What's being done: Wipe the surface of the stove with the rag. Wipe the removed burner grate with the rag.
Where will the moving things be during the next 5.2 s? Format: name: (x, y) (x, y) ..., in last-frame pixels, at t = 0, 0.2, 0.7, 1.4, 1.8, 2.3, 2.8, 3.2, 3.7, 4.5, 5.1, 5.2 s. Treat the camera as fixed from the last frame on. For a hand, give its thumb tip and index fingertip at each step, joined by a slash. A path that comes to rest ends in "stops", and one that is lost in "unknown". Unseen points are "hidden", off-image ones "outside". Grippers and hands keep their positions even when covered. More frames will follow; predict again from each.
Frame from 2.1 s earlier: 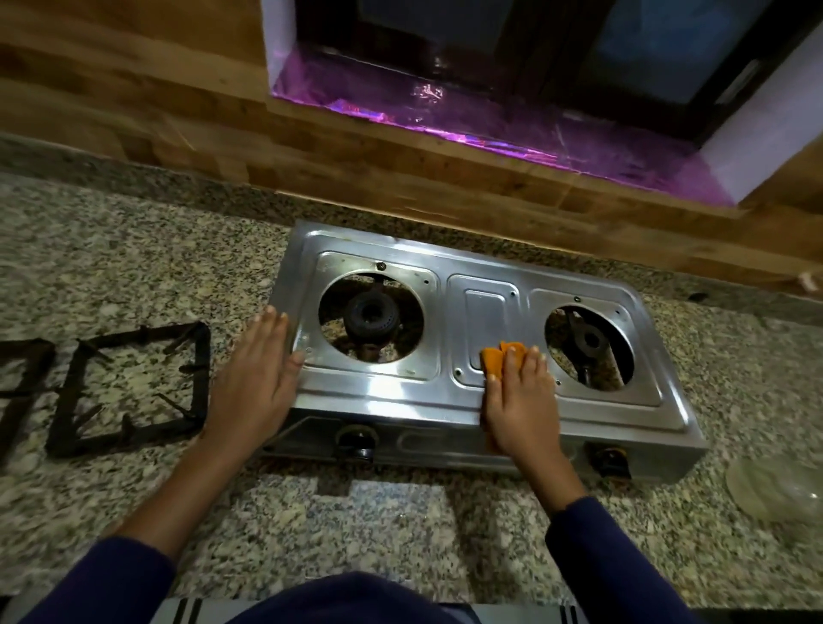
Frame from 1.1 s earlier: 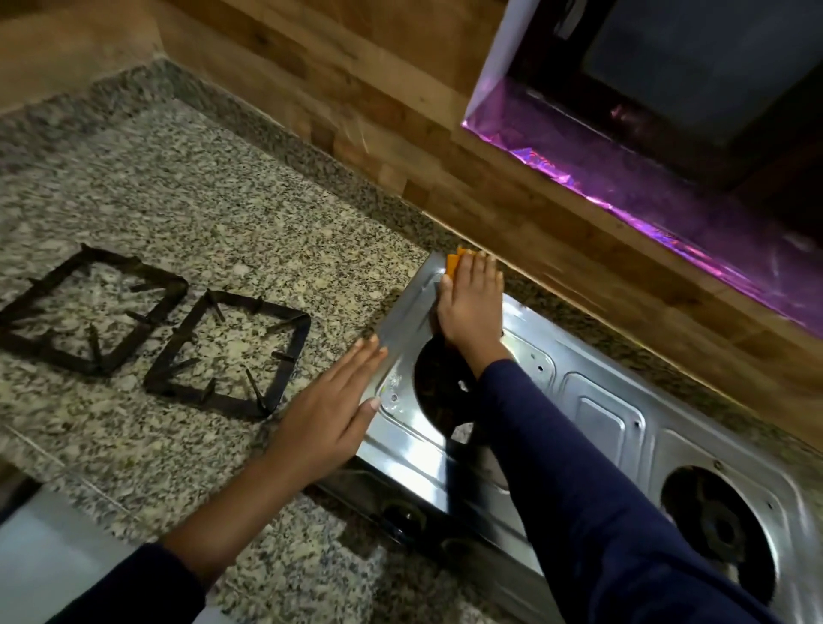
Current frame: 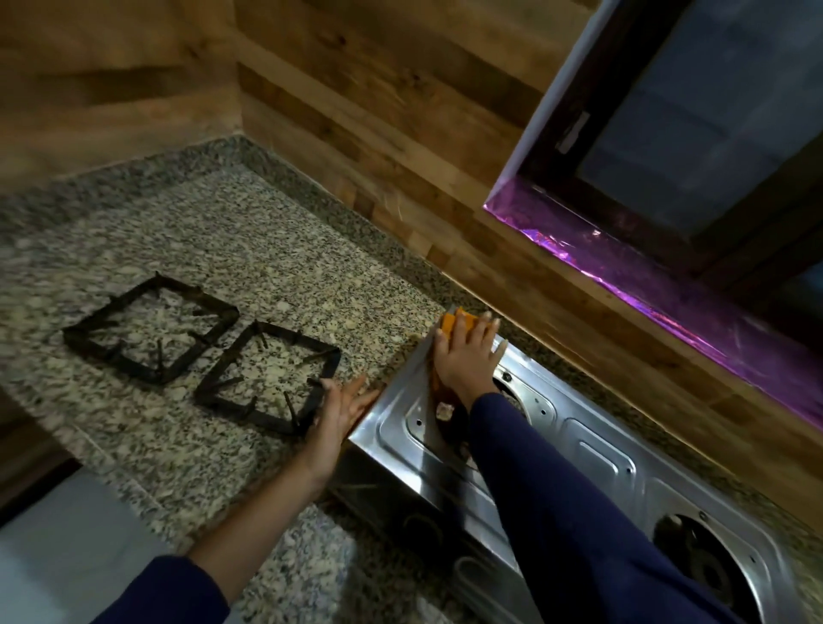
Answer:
orange rag: (459, 322) (449, 330) (439, 459) (397, 414) (626, 605) outside outside outside (325, 460) (238, 429) (234, 394) (229, 403)
black square burner grate: (270, 377) (270, 377) (270, 377) (270, 377) (270, 377) (270, 377) (270, 377) (270, 377) (270, 377) (289, 376) (287, 389) (275, 385)
left hand: (334, 373)/(369, 374) (308, 383)/(353, 385) (353, 358)/(378, 370) (355, 372)/(379, 375) (580, 563)/(568, 523) outside outside outside (204, 430)/(202, 413) (235, 349)/(247, 395) (232, 367)/(250, 387) (222, 361)/(236, 384)
right hand: (442, 332)/(464, 314) (426, 336)/(449, 318) (428, 489)/(433, 445) (376, 441)/(393, 399) outside/(618, 594) outside outside outside (340, 424)/(314, 422) (245, 392)/(256, 381) (229, 417)/(235, 381) (233, 437)/(226, 396)

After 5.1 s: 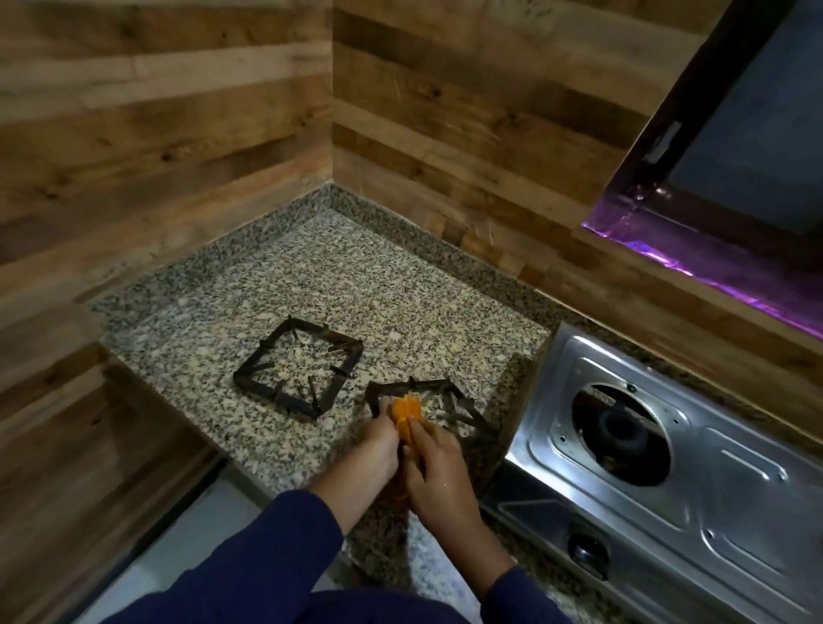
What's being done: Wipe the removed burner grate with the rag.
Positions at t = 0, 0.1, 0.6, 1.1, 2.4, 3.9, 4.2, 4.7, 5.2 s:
orange rag: (406, 422) (406, 430) (475, 438) (503, 396) (498, 366) (545, 254) (506, 351) (513, 454) (611, 449)
black square burner grate: (431, 414) (425, 411) (430, 395) (426, 390) (476, 417) (533, 362) (473, 335) (457, 316) (557, 351)
left hand: (393, 398)/(406, 414) (387, 393)/(402, 413) (379, 371)/(400, 405) (367, 365)/(386, 408) (456, 374)/(456, 442) (547, 357)/(494, 386) (469, 313)/(466, 365) (434, 291)/(430, 331) (540, 313)/(542, 373)
right hand: (408, 444)/(404, 410) (419, 462)/(403, 425) (509, 441)/(493, 401) (550, 418)/(535, 392) (540, 337)/(532, 314) (547, 288)/(579, 267) (529, 347)/(536, 301) (592, 463)/(570, 431) (680, 497)/(667, 443)

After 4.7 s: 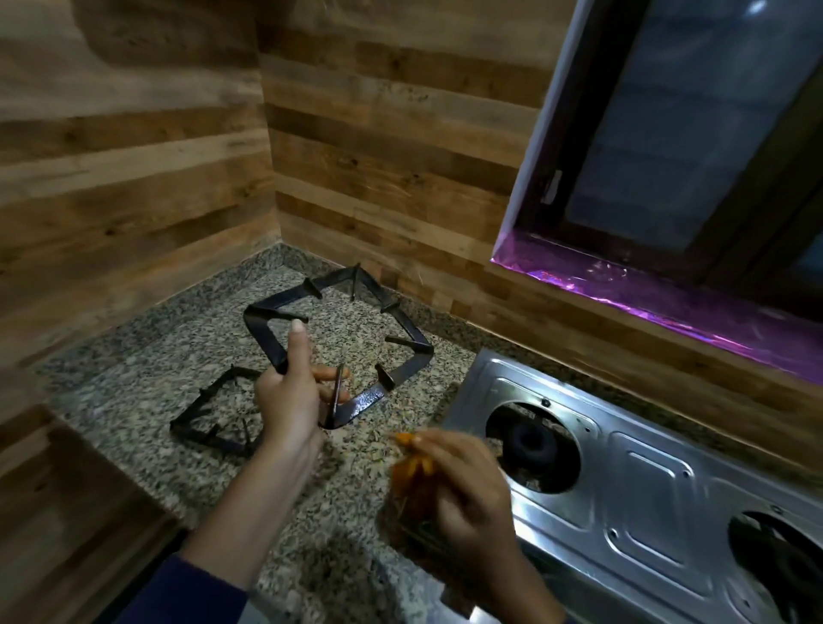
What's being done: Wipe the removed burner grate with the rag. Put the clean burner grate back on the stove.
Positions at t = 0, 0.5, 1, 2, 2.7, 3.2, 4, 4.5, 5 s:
orange rag: (414, 472) (512, 461) outside outside stops
black square burner grate: (339, 345) (417, 366) (533, 482) (710, 571) (802, 602) (766, 580) (768, 589) (770, 585) (788, 584)
left hand: (296, 323)/(315, 360) (386, 333)/(398, 385) (528, 435)/(532, 479) (689, 480)/(665, 453) (808, 586)/(790, 588) (789, 594)/(771, 596) (799, 607)/(776, 599) (795, 604)/(778, 586) (786, 600)/(774, 581)
right hand: (444, 461)/(424, 434) (538, 490)/(518, 440) outside outside outside outside outside outside outside

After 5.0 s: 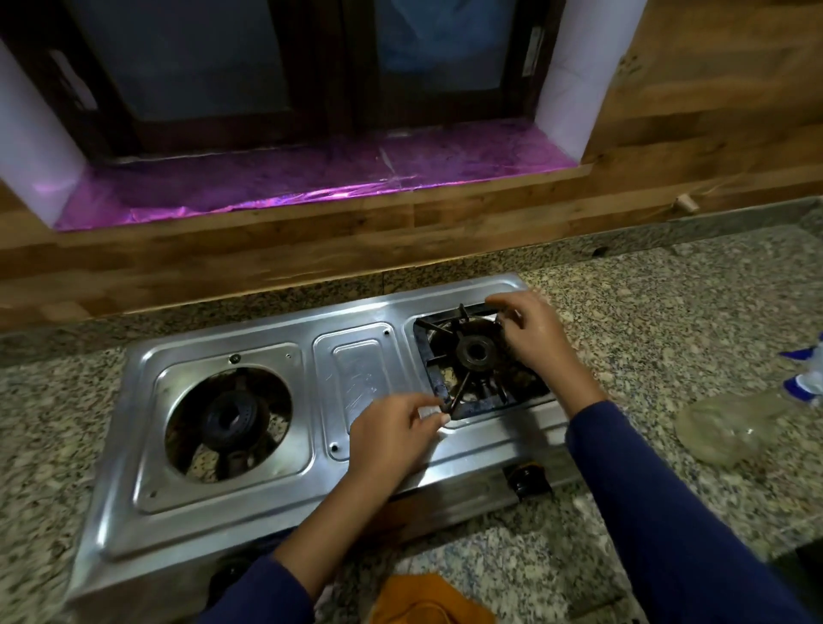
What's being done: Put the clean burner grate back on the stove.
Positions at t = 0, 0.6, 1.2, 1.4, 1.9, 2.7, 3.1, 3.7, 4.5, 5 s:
orange rag: (428, 602) (412, 605) outside outside outside outside (57, 455) (255, 436) (136, 486) (293, 534)
black square burner grate: outside outside outside outside outside outside outside (195, 492) (114, 408) (58, 443)
left hand: (449, 409)/(444, 394) (328, 555)/(334, 542) outside outside outside outside outside outside/(55, 606) outside outside
right hand: (508, 319)/(488, 300) outside/(399, 616) outside outside outside outside outside (195, 478)/(189, 451) (99, 613)/(22, 556) (261, 587)/(218, 563)

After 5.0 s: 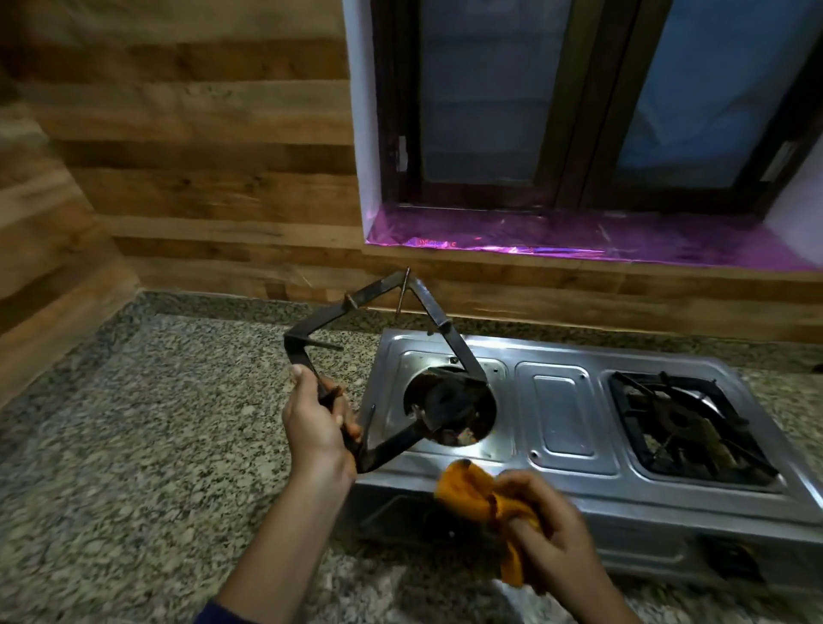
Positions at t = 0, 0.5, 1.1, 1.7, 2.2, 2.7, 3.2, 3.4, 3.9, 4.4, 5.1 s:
orange rag: (490, 512) (510, 622) stops
black square burner grate: (386, 369) (432, 419) (469, 421) (474, 413) (466, 403) (448, 402) (454, 409) (453, 409) (450, 408) (464, 409) (455, 405)
left hand: (298, 363)/(333, 391) (353, 390)/(381, 425) (399, 395)/(388, 360) (413, 390)/(412, 389) (414, 402)/(408, 395) (403, 410)/(394, 410) (419, 432)/(409, 433) (420, 431)/(410, 433) (400, 368)/(411, 347) (403, 392)/(412, 383) (411, 430)/(408, 410)
right hand: (514, 519)/(495, 484) (511, 562)/(504, 523) (517, 443)/(519, 429) (531, 415)/(536, 407) (517, 392)/(523, 382) (485, 372)/(490, 370) (486, 377)/(487, 366) (485, 377)/(488, 363) (484, 443)/(489, 432) (531, 417)/(526, 418) (499, 371)/(495, 367)

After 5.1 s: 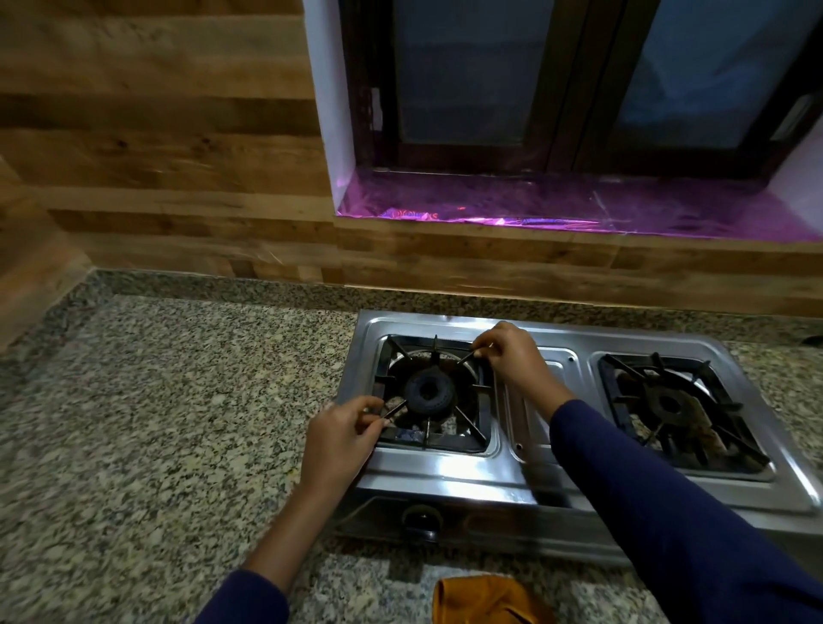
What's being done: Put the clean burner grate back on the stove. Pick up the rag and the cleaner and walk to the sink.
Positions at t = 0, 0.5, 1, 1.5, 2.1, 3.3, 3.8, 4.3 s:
orange rag: (490, 602) (490, 602) (490, 602) (506, 618) outside outside outside outside
left hand: (385, 424)/(381, 403) (384, 423)/(385, 402) (395, 443)/(393, 424) outside/(515, 594) outside outside outside unknown
right hand: (481, 355)/(477, 350) (491, 354)/(476, 350) (501, 443)/(493, 430) outside/(505, 598) outside outside unknown

